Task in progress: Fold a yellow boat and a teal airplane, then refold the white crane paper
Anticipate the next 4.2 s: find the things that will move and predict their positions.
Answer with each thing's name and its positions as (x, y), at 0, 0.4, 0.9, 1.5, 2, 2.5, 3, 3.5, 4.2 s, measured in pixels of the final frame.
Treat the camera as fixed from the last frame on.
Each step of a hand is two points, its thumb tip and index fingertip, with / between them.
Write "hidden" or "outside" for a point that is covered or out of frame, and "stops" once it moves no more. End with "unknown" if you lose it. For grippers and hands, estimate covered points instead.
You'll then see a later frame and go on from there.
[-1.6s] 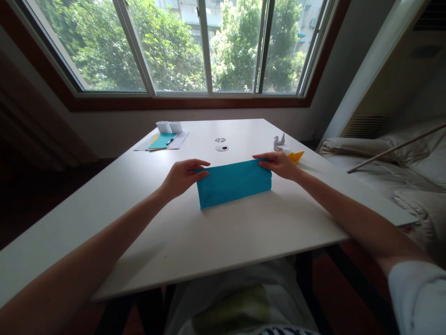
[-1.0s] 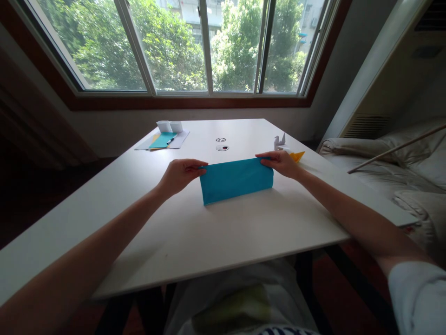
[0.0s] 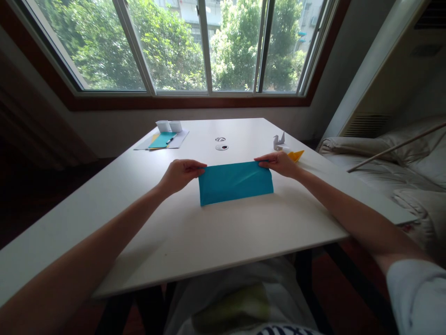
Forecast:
teal paper sheet: (236, 182) (236, 192) stops
left hand: (206, 172)/(206, 167) (207, 184)/(213, 184) (208, 184)/(213, 181) (222, 187)/(223, 191) (232, 186)/(222, 188) (233, 199)/(223, 189) (233, 204)/(224, 189) (230, 207)/(225, 189) (204, 210)/(211, 183)
right hand: (259, 165)/(254, 160) (255, 177)/(250, 176) (256, 179)/(250, 177) (250, 181)/(247, 184) (241, 189)/(249, 183) (244, 206)/(249, 184) (235, 204)/(248, 183) (263, 204)/(247, 181) (277, 200)/(251, 179)

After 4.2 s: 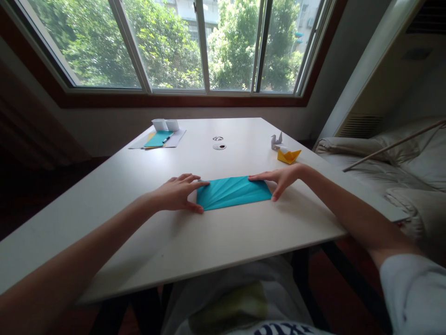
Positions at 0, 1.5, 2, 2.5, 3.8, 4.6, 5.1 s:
teal paper sheet: (233, 192) (230, 187) (231, 200) (233, 205) stops
left hand: (201, 210)/(208, 183) (200, 183)/(207, 187) (225, 188)/(219, 184) (225, 194)/(228, 180) (224, 195)/(229, 183) (222, 193)/(228, 184) unknown
right hand: (275, 200)/(250, 179) (248, 183)/(241, 182) (240, 194)/(239, 194) (246, 190)/(249, 171) (254, 192)/(238, 193) (236, 179)/(232, 169) (223, 172)/(222, 163)

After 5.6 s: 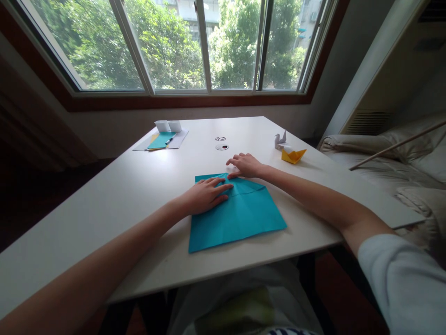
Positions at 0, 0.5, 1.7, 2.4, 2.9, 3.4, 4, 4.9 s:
teal paper sheet: (235, 209) (235, 210) (239, 188) (231, 181) (232, 182) (228, 180) stops
left hand: (228, 197)/(233, 186) (228, 197)/(234, 186) (224, 195)/(232, 194) (224, 192)/(227, 182) (226, 196)/(227, 180) (226, 195)/(227, 179) (226, 194)/(224, 179) (229, 193)/(222, 183)
right hand: (228, 178)/(227, 164) (250, 189)/(243, 170) (247, 186)/(238, 182) (263, 184)/(246, 182) (261, 184)/(245, 179) (245, 179)/(241, 171) (244, 186)/(229, 185) (239, 196)/(228, 190)

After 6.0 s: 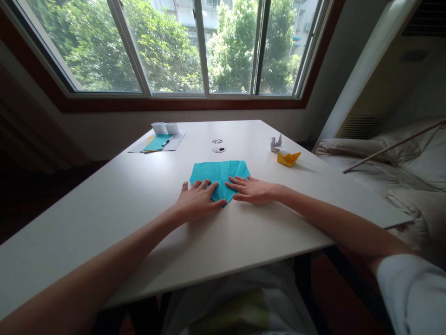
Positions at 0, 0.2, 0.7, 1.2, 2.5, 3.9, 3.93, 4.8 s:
teal paper sheet: (221, 181) (221, 181) (221, 180) (227, 181) (229, 205) (231, 216) stops
left hand: (227, 200)/(218, 183) (227, 200)/(218, 183) (225, 200)/(219, 183) (213, 191)/(217, 190) (221, 200)/(227, 187) (225, 207)/(233, 194) stops

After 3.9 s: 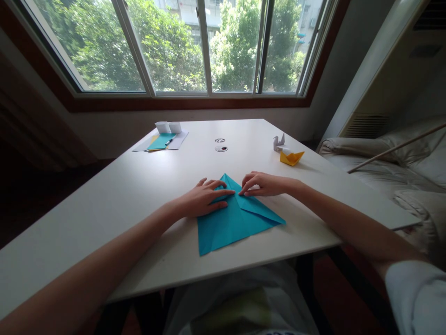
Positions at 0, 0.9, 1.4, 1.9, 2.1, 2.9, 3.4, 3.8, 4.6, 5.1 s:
teal paper sheet: (233, 214) (231, 214) (231, 214) (231, 213) (230, 214) (229, 213) (226, 202) (227, 187) (226, 180) (229, 182)
right hand: (246, 197)/(240, 197) (226, 177)/(224, 167) (225, 176)/(223, 166) (234, 191)/(226, 171) (243, 202)/(230, 176) (277, 223)/(250, 188) (235, 207)/(228, 193) (228, 195)/(226, 186) (252, 178)/(241, 173) (249, 181)/(244, 177)

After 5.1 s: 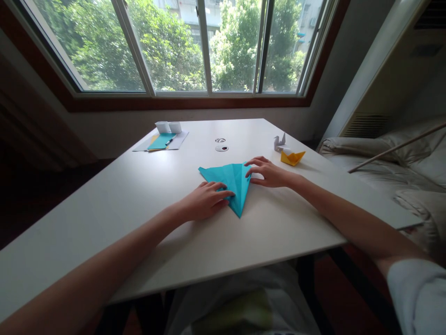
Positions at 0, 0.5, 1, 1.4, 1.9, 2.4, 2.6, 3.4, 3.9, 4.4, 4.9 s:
left hand: (228, 201)/(235, 196) (229, 203)/(236, 197) (228, 203)/(235, 197) (226, 208)/(236, 198) (231, 211)/(240, 207) (231, 222)/(249, 217) (230, 223)/(248, 217) (226, 222)/(246, 216) (227, 225)/(245, 216) (228, 228)/(245, 217) (229, 206)/(234, 196)
right hand: (251, 182)/(246, 178) (242, 182)/(245, 178) (243, 187)/(240, 186) (244, 189)/(240, 188) (241, 194)/(240, 187) (240, 199)/(243, 186) (237, 195)/(242, 182) (239, 164)/(246, 157) (245, 158)/(251, 154) (242, 183)/(236, 183) (245, 188)/(236, 185)

